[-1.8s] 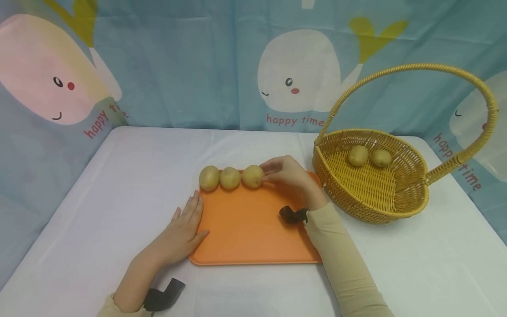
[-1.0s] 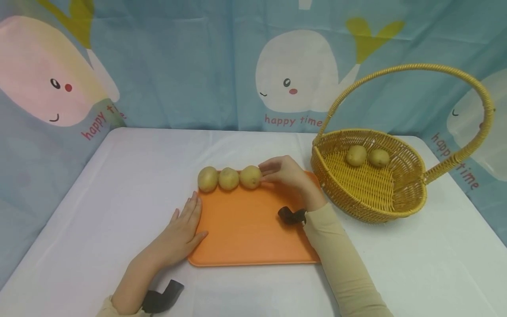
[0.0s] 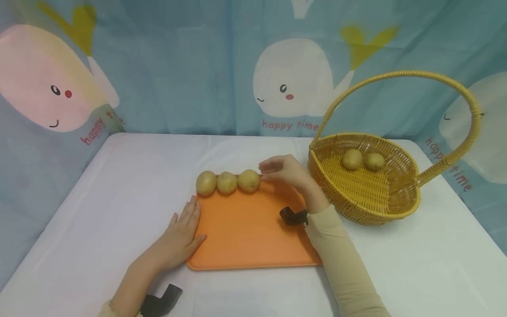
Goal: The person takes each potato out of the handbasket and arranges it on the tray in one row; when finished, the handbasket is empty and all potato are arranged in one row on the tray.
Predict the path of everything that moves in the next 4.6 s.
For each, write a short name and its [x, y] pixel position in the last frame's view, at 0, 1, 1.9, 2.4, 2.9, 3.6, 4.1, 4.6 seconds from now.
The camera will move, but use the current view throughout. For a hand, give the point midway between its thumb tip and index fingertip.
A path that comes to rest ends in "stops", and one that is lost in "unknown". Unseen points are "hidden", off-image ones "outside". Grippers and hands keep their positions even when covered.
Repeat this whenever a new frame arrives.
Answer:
yellow-brown potato: [352, 159] [352, 159] [352, 159] [352, 159] [350, 162] [350, 162] [351, 156] [349, 144]
right hand: [256, 173] [330, 141] [351, 144] [350, 150] [345, 158] [345, 160] [345, 154] [345, 142]

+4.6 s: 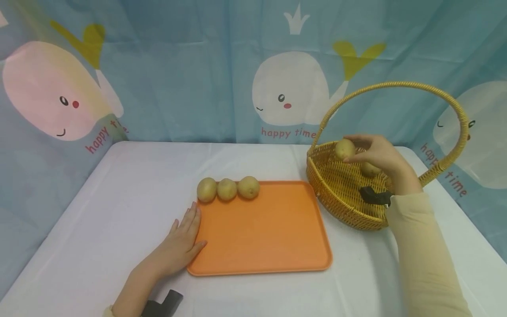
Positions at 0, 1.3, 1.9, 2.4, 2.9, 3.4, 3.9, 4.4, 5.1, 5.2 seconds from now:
yellow-brown potato: [345, 150] [292, 169] [274, 183] [271, 189] stops
right hand: [341, 148] [287, 171] [268, 184] [266, 189] [262, 190] [264, 188] stops

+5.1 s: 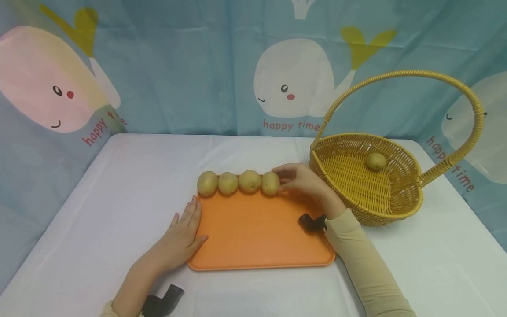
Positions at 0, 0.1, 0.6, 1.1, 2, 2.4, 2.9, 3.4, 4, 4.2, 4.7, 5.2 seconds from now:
yellow-brown potato: [375, 161] [375, 161] [375, 161] [375, 161] [375, 161] [375, 161] [375, 161] [375, 161] [369, 167] [369, 167] [368, 166] [364, 169]
right hand: [269, 182] [269, 182] [269, 182] [273, 174] [330, 148] [356, 138] [367, 137] [373, 145] [370, 160] [366, 160] [362, 164] [359, 168]

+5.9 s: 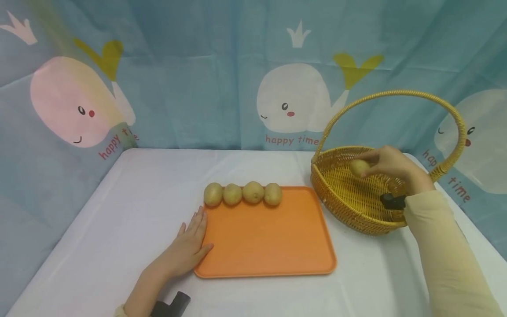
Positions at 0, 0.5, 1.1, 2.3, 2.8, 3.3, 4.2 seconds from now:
yellow-brown potato: [360, 167] [346, 169] [328, 175] [292, 187] [290, 193] stops
right hand: [354, 167] [340, 170] [322, 178] [286, 188] [285, 193] stops

